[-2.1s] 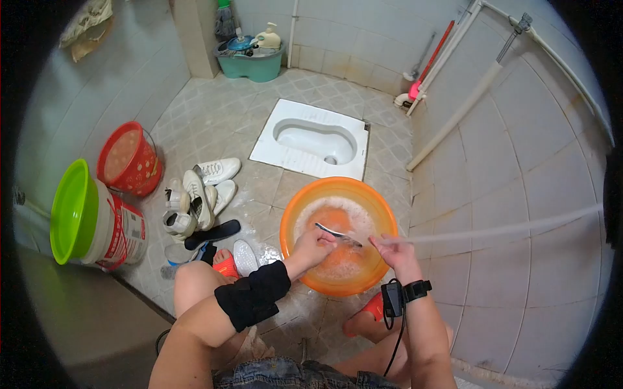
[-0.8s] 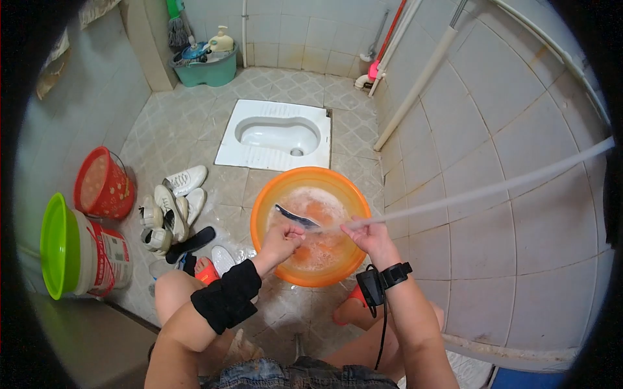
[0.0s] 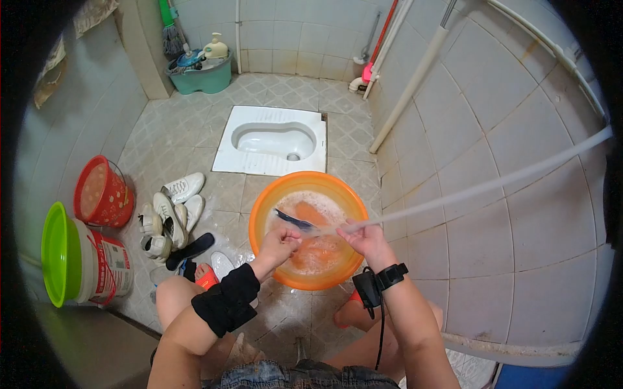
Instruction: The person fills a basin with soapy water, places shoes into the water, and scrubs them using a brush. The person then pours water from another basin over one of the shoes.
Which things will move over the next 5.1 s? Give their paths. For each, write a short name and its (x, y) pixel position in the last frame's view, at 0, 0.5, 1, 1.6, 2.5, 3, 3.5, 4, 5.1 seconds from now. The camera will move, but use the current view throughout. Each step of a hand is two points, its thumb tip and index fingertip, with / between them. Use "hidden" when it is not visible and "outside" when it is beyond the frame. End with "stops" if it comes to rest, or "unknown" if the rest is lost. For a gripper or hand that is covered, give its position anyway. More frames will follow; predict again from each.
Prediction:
left hand: (300, 241)/(299, 238) (300, 243)/(299, 239) (303, 241)/(302, 237) (327, 222)/(328, 228) (337, 222)/(342, 224) (342, 224)/(348, 226) (342, 222)/(352, 223) (342, 225)/(347, 223) (343, 220)/(351, 224)
right hand: (363, 214)/(348, 217) (363, 215)/(351, 215) (361, 216)/(349, 217) (360, 218)/(351, 219) (361, 220)/(351, 219) (360, 218)/(354, 216) (357, 222)/(350, 221) (356, 222)/(349, 221) (343, 225)/(341, 221)

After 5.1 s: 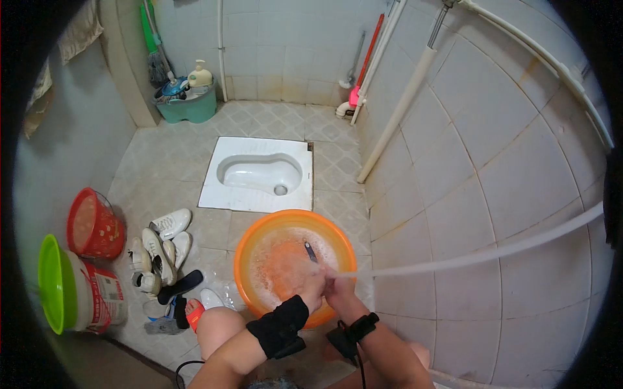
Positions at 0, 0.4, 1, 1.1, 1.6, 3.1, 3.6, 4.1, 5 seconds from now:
left hand: (322, 268)/(331, 271) (316, 265)/(327, 268) (329, 270)/(332, 269) (328, 271)/(332, 270) (326, 267)/(333, 269) (284, 304)/(291, 303) (280, 300)/(288, 293) (276, 306)/(283, 294) (275, 307)/(282, 290)
right hand: (324, 271)/(322, 266) (323, 269)/(321, 267) (330, 266)/(328, 265) (330, 267)/(328, 266) (326, 268)/(327, 266) (279, 324)/(279, 316) (279, 315)/(280, 307) (275, 321)/(274, 309) (271, 318)/(274, 311)

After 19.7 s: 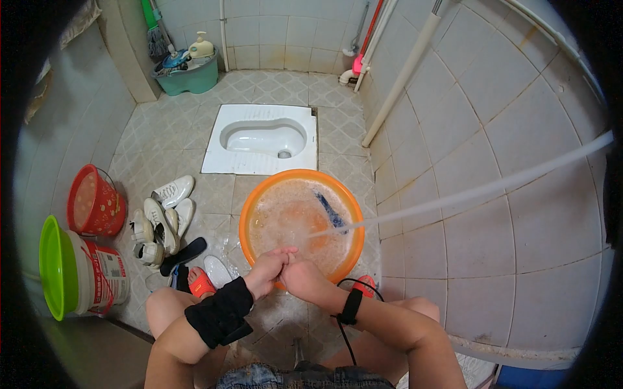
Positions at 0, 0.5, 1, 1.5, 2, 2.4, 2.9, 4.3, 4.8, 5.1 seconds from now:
left hand: (289, 260)/(298, 250) (288, 262)/(296, 251) (290, 261)/(297, 252) (290, 259)/(295, 252) (259, 246)/(260, 245) (264, 259)/(266, 256) (244, 257)/(244, 253) (252, 256)/(253, 254) (244, 258)/(238, 258) (231, 254)/(218, 249)
right hand: (283, 276)/(288, 272) (283, 276)/(287, 273) (283, 277)/(288, 274) (280, 278)/(285, 275) (298, 269)/(298, 255) (491, 289)/(492, 268) unknown

